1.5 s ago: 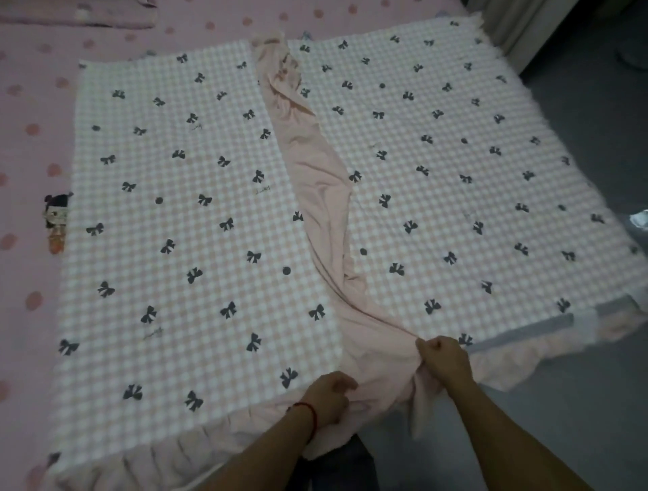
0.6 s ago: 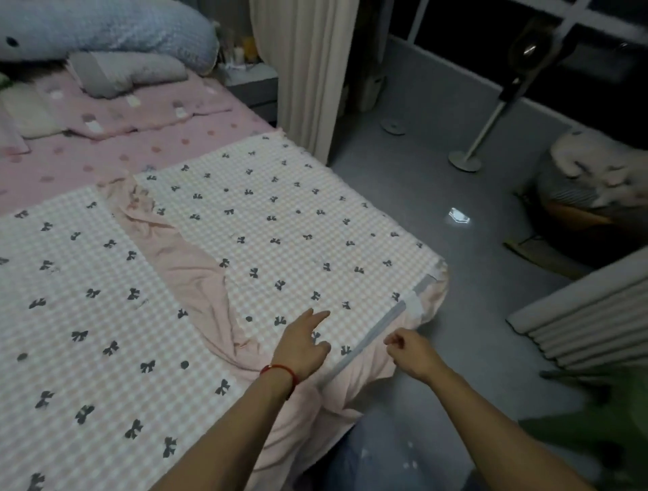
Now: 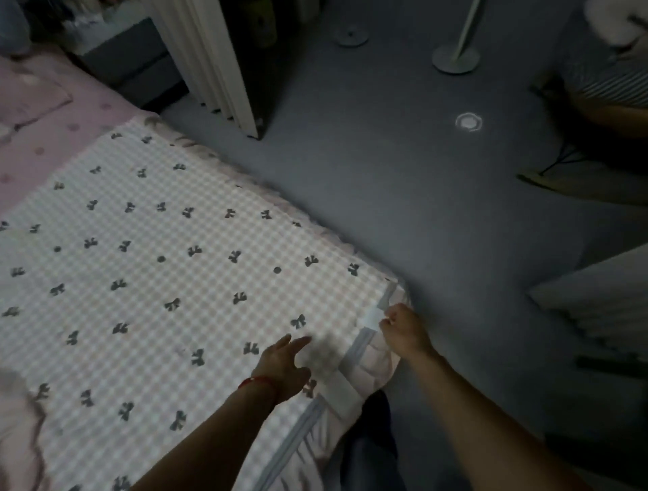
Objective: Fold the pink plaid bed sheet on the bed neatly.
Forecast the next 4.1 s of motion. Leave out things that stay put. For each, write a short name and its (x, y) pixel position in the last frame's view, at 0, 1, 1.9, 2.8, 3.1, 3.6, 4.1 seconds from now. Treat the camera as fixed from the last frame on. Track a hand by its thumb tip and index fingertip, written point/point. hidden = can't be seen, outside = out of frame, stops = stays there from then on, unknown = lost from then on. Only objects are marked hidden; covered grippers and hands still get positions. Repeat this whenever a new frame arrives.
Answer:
pink plaid bed sheet with bows and ruffle: (152, 314) (167, 293) (6, 439) outside outside outside outside
left hand: (306, 369)/(310, 333) (327, 271)/(326, 284) (183, 411)/(189, 404) outside outside outside outside
right hand: (382, 323)/(385, 318) (333, 317)/(324, 310) (189, 396)/(192, 381) outside outside outside outside

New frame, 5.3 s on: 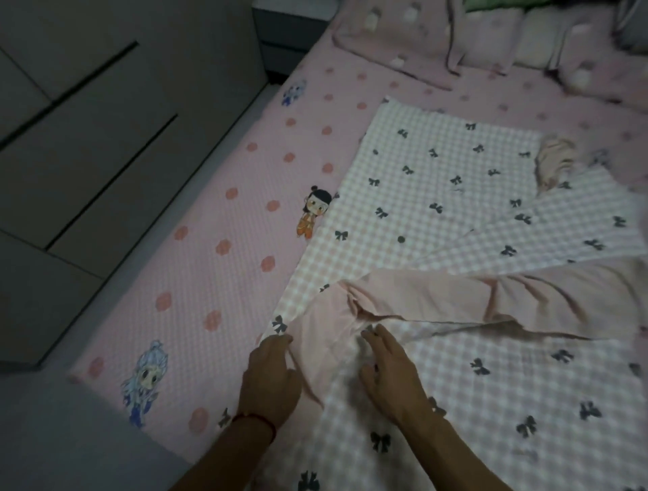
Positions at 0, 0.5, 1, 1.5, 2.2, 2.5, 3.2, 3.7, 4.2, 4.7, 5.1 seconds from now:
pink plaid bed sheet with bows and ruffle: (471, 294) (443, 291) (443, 291) (443, 291) (443, 291) (443, 291) (443, 291) (504, 293) (506, 259) (455, 224) (438, 192)
left hand: (290, 375)/(289, 342) (128, 274)/(147, 248) outside/(20, 59) (2, 5)/outside outside outside (416, 42)/(448, 52) (490, 163)/(508, 162) (486, 171)/(508, 168) (454, 112)/(448, 124) (443, 106)/(451, 109)
right hand: (366, 367)/(365, 332) (238, 329)/(233, 306) (86, 145)/(86, 124) (26, 25)/(41, 15) (200, 64)/(204, 60) (279, 35)/(285, 32) (395, 28)/(404, 29) (602, 214)/(623, 212) (598, 175)/(626, 168) (429, 121)/(426, 125) (414, 107)/(426, 112)

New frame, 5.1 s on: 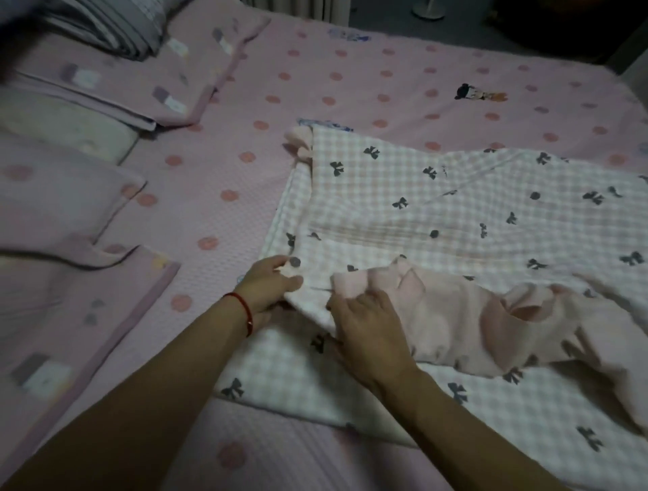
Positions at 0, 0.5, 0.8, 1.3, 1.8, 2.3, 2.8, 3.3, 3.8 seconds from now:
pink plaid bed sheet with bows and ruffle: (476, 294) (488, 293) (488, 307) (493, 311) (495, 313) (488, 318) (432, 249) (395, 190) (396, 196)
left hand: (300, 283)/(303, 270) (274, 362)/(270, 357) (260, 355)/(255, 345) (250, 365)/(241, 353) (230, 363)/(226, 354) (224, 382)/(219, 367) (254, 219)/(252, 206) (253, 213)/(249, 191) (254, 210)/(250, 188)
right hand: (335, 337)/(339, 313) (381, 374)/(392, 324) outside (412, 451)/(407, 420) (479, 452)/(471, 436) (431, 426)/(444, 421) (333, 199)/(336, 190) (317, 110)/(325, 111) (289, 160)/(310, 146)

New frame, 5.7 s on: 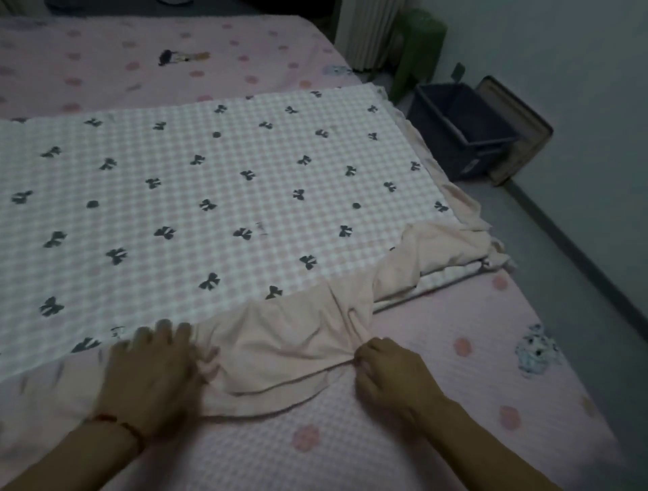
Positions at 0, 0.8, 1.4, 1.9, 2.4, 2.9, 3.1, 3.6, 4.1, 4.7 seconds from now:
pink plaid bed sheet with bows and ruffle: (213, 218) (274, 215) (293, 209) (287, 205) (287, 205) (287, 205) (287, 205) (287, 205) (287, 205) (258, 206)
left hand: (222, 358)/(201, 337) (334, 347)/(340, 324) (403, 327)/(400, 324) (458, 308)/(444, 260) (451, 307)/(425, 271) (449, 307)/(434, 262) (444, 309)/(429, 264) (446, 309)/(427, 263) (413, 172)/(397, 167) (409, 169)/(376, 139)
right hand: (360, 368)/(363, 363) (458, 306)/(458, 304) (506, 298)/(517, 303) (457, 276)/(470, 259) (451, 284)/(463, 265) (424, 226)/(411, 202) (414, 233)/(402, 210) (412, 240)/(397, 218) (417, 138)/(405, 142) (361, 96)/(362, 95)

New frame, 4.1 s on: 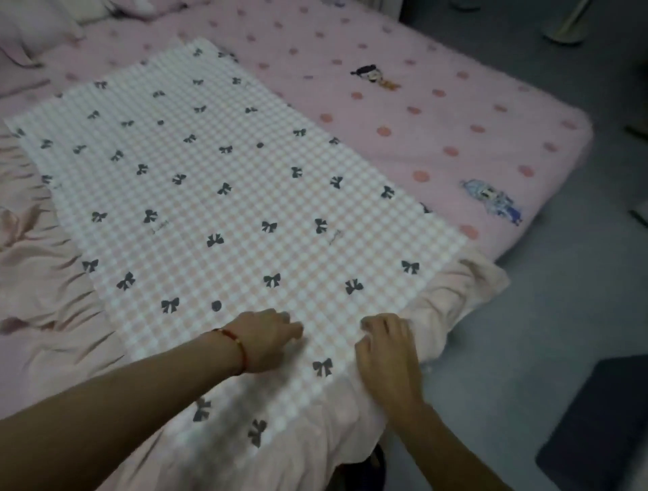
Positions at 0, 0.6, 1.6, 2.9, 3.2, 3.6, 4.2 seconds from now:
pink plaid bed sheet with bows and ruffle: (208, 213) (212, 213) (161, 266) (135, 295) (136, 297) (152, 283) (152, 283)
left hand: (285, 350)/(300, 328) (365, 359)/(370, 288) (129, 437)/(139, 435) outside outside outside (130, 423)/(119, 362)
right hand: (366, 339)/(361, 327) (431, 237)/(445, 240) outside (259, 404)/(286, 376) (254, 406)/(286, 357) (192, 424)/(203, 364) (206, 415)/(222, 364)

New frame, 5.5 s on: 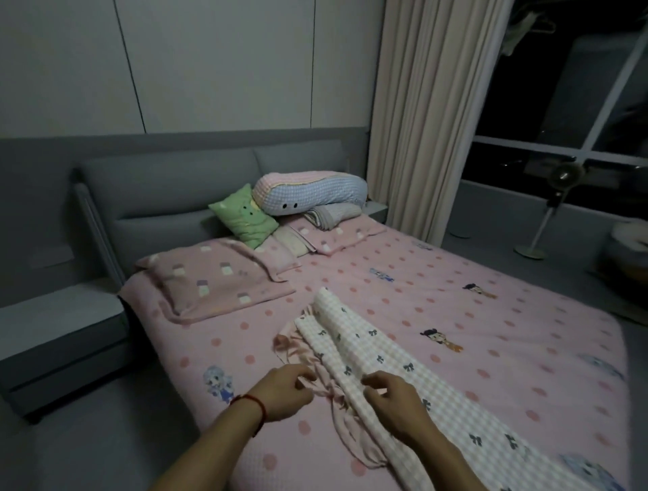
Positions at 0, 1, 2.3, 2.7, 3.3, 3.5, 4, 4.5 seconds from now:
pink plaid bed sheet with bows and ruffle: (435, 420) (435, 420) (382, 418) (386, 431) (377, 436) (374, 442) (372, 414) (430, 454)
left hand: (311, 388)/(318, 376) (264, 311)/(271, 314) (293, 310)/(290, 320) (286, 328)/(285, 324) (316, 325)/(306, 320) (315, 324)/(306, 326) (316, 312)/(320, 305) (382, 347)/(387, 335)
right hand: (367, 389)/(360, 381) (292, 334)/(287, 336) (278, 332)/(277, 339) (292, 351)/(283, 360) (327, 358)/(349, 363) (328, 362)/(350, 367) (326, 359)/(348, 361) (388, 372)/(380, 369)

